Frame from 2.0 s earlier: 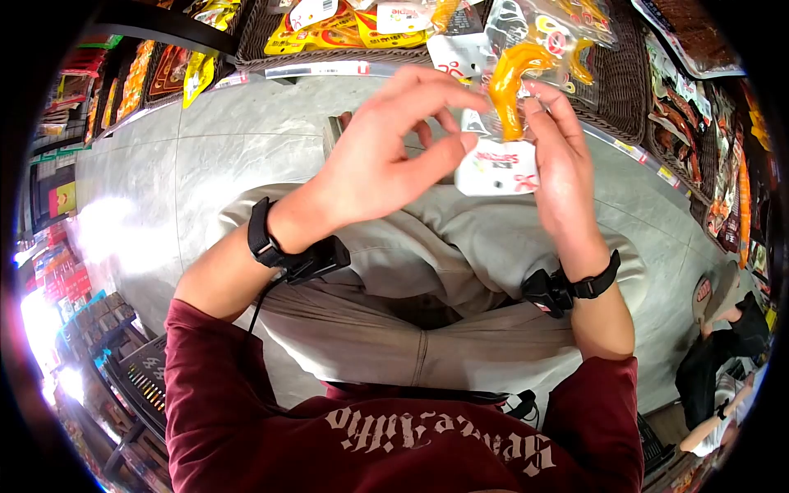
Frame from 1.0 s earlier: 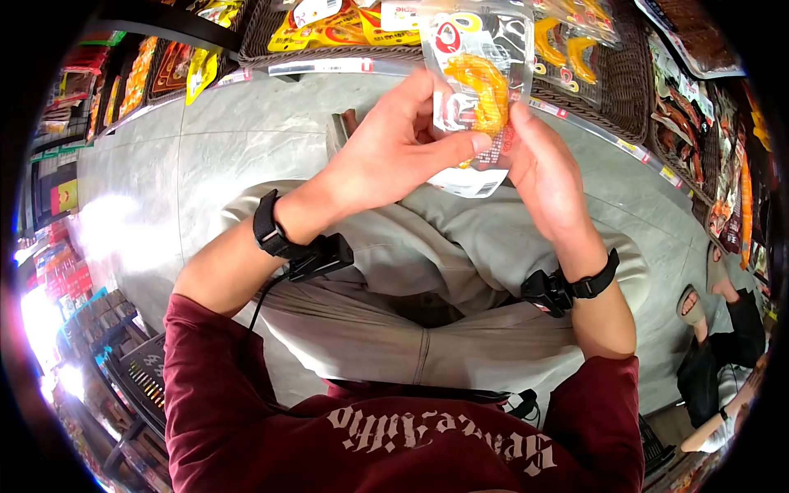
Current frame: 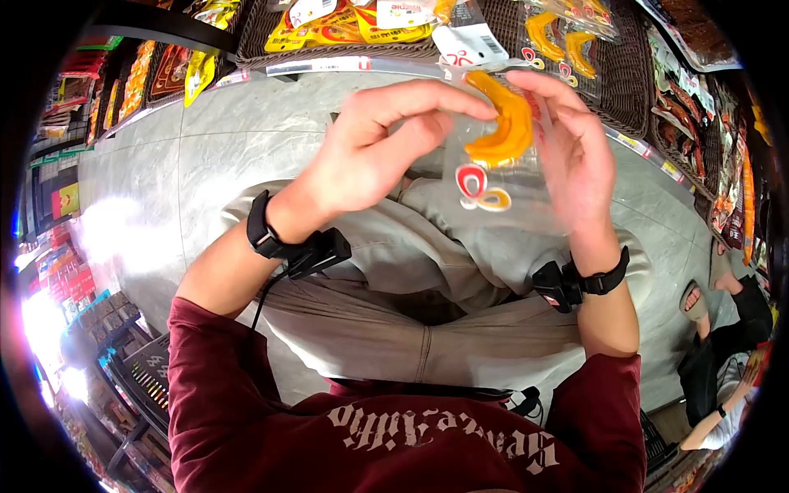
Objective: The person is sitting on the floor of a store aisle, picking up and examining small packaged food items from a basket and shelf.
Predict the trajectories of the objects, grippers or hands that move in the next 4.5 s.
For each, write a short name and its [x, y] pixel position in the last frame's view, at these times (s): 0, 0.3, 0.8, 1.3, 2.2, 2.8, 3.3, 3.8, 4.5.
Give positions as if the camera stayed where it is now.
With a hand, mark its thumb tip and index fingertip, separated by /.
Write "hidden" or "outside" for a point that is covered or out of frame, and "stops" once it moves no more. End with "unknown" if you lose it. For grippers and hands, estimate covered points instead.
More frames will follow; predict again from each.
clear snack packet with yellow chicken foot: [505, 129] [507, 145] [445, 125] outside outside stops
clear snack packet with yellow chicken foot: [449, 12] [449, 12] [449, 12] [485, 5] outside outside stops
clear snack packet with yellow chicken foot: [578, 52] [578, 52] [578, 52] [578, 52] hidden hidden [582, 50] [601, 63] [527, 93]
left hand: [432, 122]/[476, 112] [457, 155]/[489, 149] [429, 112]/[439, 117] [307, 2]/outside [395, 49]/[402, 37] [511, 114]/[513, 101] [449, 133]/[456, 121] [472, 122]/[483, 110] [496, 118]/[499, 110]
right hand: [549, 99]/[518, 77] [529, 114]/[526, 103] [512, 114]/[503, 95] [519, 65]/[527, 40] outside [496, 32]/[492, 20] [552, 61]/[590, 43] [598, 82]/[603, 63] [515, 153]/[541, 99]

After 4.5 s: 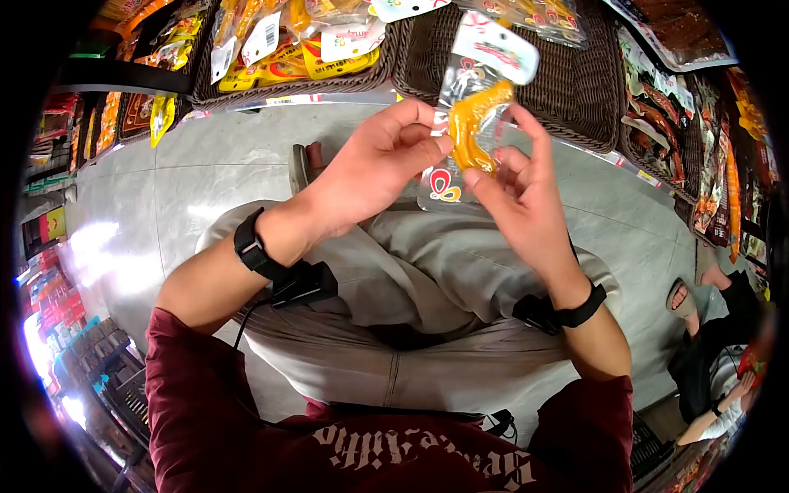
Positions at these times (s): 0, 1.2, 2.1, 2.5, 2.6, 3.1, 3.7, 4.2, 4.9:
clear snack packet with yellow chicken foot: [472, 121] [471, 150] [467, 163] [435, 180] [424, 180] [454, 171] [463, 170] [453, 180] [476, 123]
left hand: [445, 147]/[450, 137] [436, 141]/[446, 144] [449, 160]/[447, 159] [436, 180]/[429, 171] [430, 185]/[423, 168] [451, 181]/[446, 163] [450, 187]/[448, 160] [411, 157]/[437, 134] [443, 158]/[443, 125]
right hand: [469, 181]/[498, 119] [501, 159]/[493, 143] [518, 150]/[500, 146] [520, 146]/[495, 147] [508, 149]/[485, 152] [509, 167]/[496, 157] [524, 155]/[502, 153] [540, 198]/[486, 170] [476, 178]/[482, 168]

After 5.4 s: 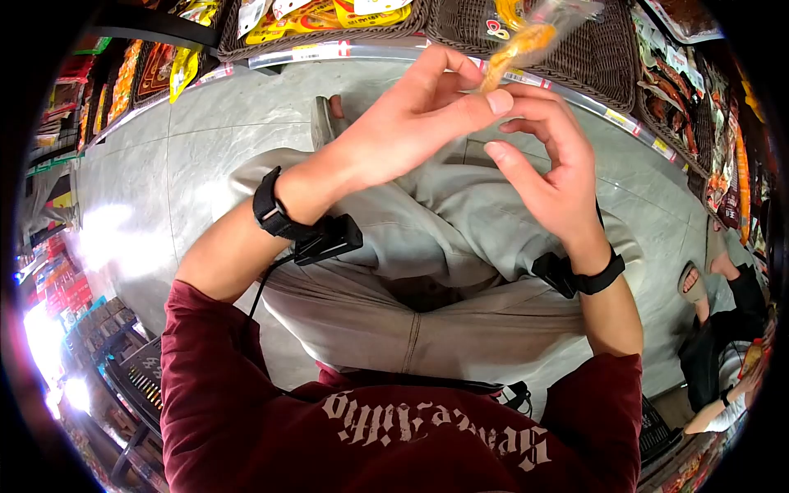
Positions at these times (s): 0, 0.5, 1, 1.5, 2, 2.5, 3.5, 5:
clear snack packet with yellow chicken foot: outside outside outside outside outside outside [618, 1] [480, 70]
clear snack packet with yellow chicken foot: [515, 49] [508, 53] [550, 75] [519, 66] outside outside outside hidden
left hand: [497, 107]/[484, 88] [488, 90]/[492, 83] [490, 153]/[514, 86] [480, 155]/[497, 131] [419, 17]/outside [423, 7]/outside outside [475, 66]/[469, 73]
right hand: [490, 146]/[501, 117] [513, 123]/[512, 111] [515, 123]/[526, 90] [530, 108]/[521, 88] [463, 15]/outside [559, 0]/[579, 2] [650, 56]/[658, 61] [499, 124]/[492, 112]

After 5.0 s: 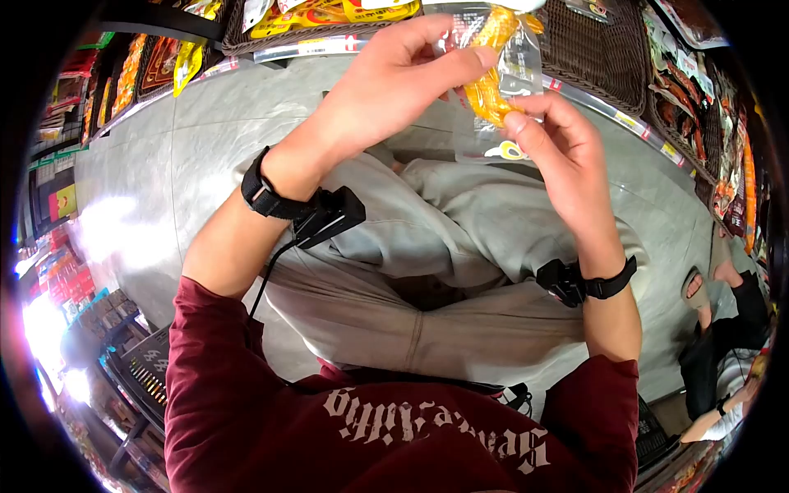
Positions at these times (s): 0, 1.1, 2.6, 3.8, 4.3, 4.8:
clear snack packet with yellow chicken foot: [491, 68] [533, 97] [505, 89] [508, 92] [517, 106] [506, 148]
left hand: [485, 64]/[479, 71] [488, 119]/[531, 119] [477, 94]/[484, 103] [472, 102]/[479, 111] [485, 120]/[483, 128] [506, 186]/[485, 157]
right hand: [508, 123]/[501, 111] [573, 97]/[587, 65] [577, 92]/[559, 76] [574, 92]/[557, 76] [577, 96]/[550, 68] [507, 133]/[537, 92]

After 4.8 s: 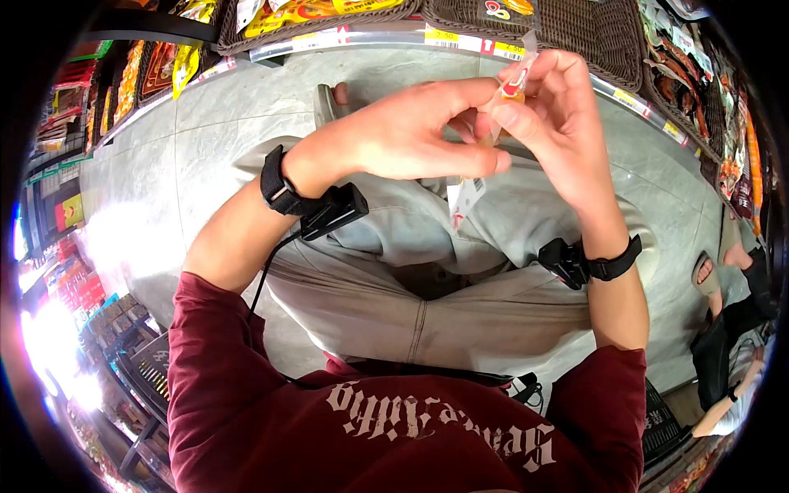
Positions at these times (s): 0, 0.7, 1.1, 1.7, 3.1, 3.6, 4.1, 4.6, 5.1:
clear snack packet with yellow chicken foot: [496, 123] [501, 93] [538, 68] [537, 58] [521, 39] [539, 50] [524, 52] [515, 57] [516, 58]
left hand: [501, 164]/[478, 137] [493, 103]/[511, 94] [492, 92]/[493, 88] [492, 95]/[494, 76] [468, 129]/[457, 104] [487, 100]/[501, 67] [487, 82]/[489, 64] [489, 96]/[489, 80] [489, 99]/[487, 86]
right hand: [497, 110]/[526, 68] [511, 102]/[526, 48] [550, 81]/[572, 40] [515, 87]/[532, 51] [504, 88]/[506, 60] [512, 85]/[506, 61] [509, 93]/[498, 72] [512, 96]/[494, 80] [509, 100]/[497, 88]

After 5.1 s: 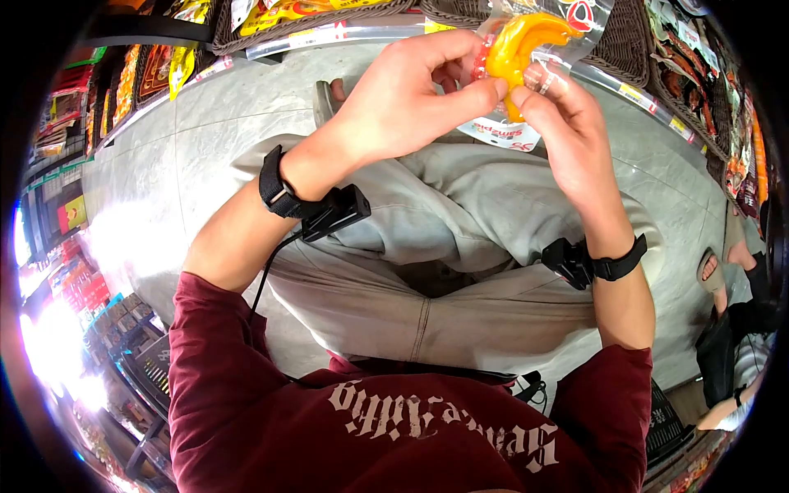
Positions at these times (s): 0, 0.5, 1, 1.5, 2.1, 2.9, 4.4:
clear snack packet with yellow chicken foot: [519, 52] [513, 49] [511, 55] [513, 48] [517, 55] [514, 93] [524, 58]
left hand: [492, 94]/[490, 81] [486, 84]/[488, 74] [485, 82]/[487, 74] [478, 84]/[490, 63] [481, 89]/[490, 66] [499, 103]/[491, 97] [489, 92]/[483, 94]
right hand: [512, 95]/[500, 83] [510, 100]/[490, 75] [513, 98]/[494, 87] [512, 92]/[496, 75] [538, 70]/[530, 55] [519, 92]/[508, 70] [541, 68]/[531, 54]

